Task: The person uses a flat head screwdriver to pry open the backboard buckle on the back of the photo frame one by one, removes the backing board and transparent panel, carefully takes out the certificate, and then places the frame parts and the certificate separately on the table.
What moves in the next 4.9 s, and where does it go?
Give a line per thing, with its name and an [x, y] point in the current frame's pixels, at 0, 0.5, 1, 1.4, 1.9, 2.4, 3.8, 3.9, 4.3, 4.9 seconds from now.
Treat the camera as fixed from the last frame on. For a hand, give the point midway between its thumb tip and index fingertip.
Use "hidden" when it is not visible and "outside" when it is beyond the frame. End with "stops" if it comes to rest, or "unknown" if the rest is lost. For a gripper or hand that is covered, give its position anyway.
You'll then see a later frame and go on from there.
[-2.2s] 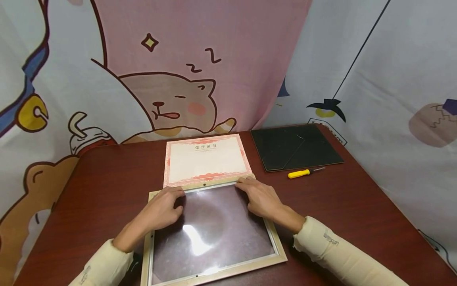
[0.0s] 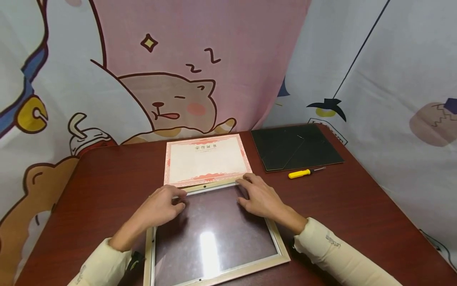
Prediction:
left hand: [190, 201] [190, 206] [190, 207] [190, 209] [190, 210] [191, 209] [186, 203] stops
right hand: [242, 190] [243, 191] [246, 191] [247, 189] [248, 188] [249, 187] [247, 186] [246, 186] [245, 182] [251, 174]

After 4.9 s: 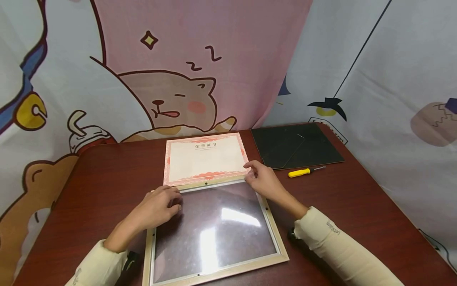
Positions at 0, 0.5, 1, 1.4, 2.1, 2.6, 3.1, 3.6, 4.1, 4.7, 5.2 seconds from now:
transparent plastic panel: [213, 226] [213, 226] [213, 224] [213, 222] [214, 217] [213, 213] [209, 203] [199, 180] [181, 165] [158, 155] [150, 157]
left hand: [185, 202] [186, 203] [184, 199] [180, 192] [170, 183] [168, 184] [160, 180] [144, 175] [127, 173] [110, 175] [104, 181]
right hand: [251, 173] [250, 177] [252, 174] [253, 172] [259, 164] [259, 162] [261, 153] [267, 161] [261, 179] [258, 183] [259, 184]

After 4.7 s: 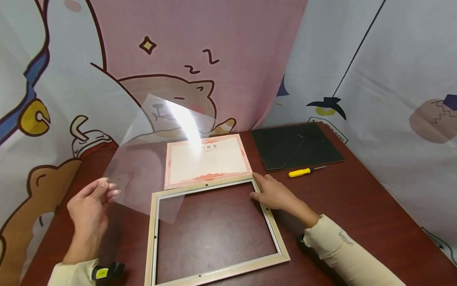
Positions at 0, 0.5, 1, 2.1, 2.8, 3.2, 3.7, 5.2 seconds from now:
transparent plastic panel: [159, 157] [151, 160] [140, 167] [124, 165] [111, 168] stops
left hand: [111, 178] [106, 184] [107, 193] [119, 213] [124, 217] [127, 214] [130, 205] [138, 186]

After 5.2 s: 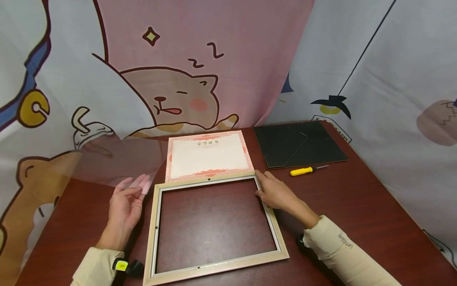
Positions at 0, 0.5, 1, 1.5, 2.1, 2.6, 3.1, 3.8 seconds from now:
transparent plastic panel: [111, 161] [114, 160] [118, 161] stops
left hand: [139, 181] [142, 180] [148, 179] [148, 179] [149, 177] [154, 178] [154, 179] unknown

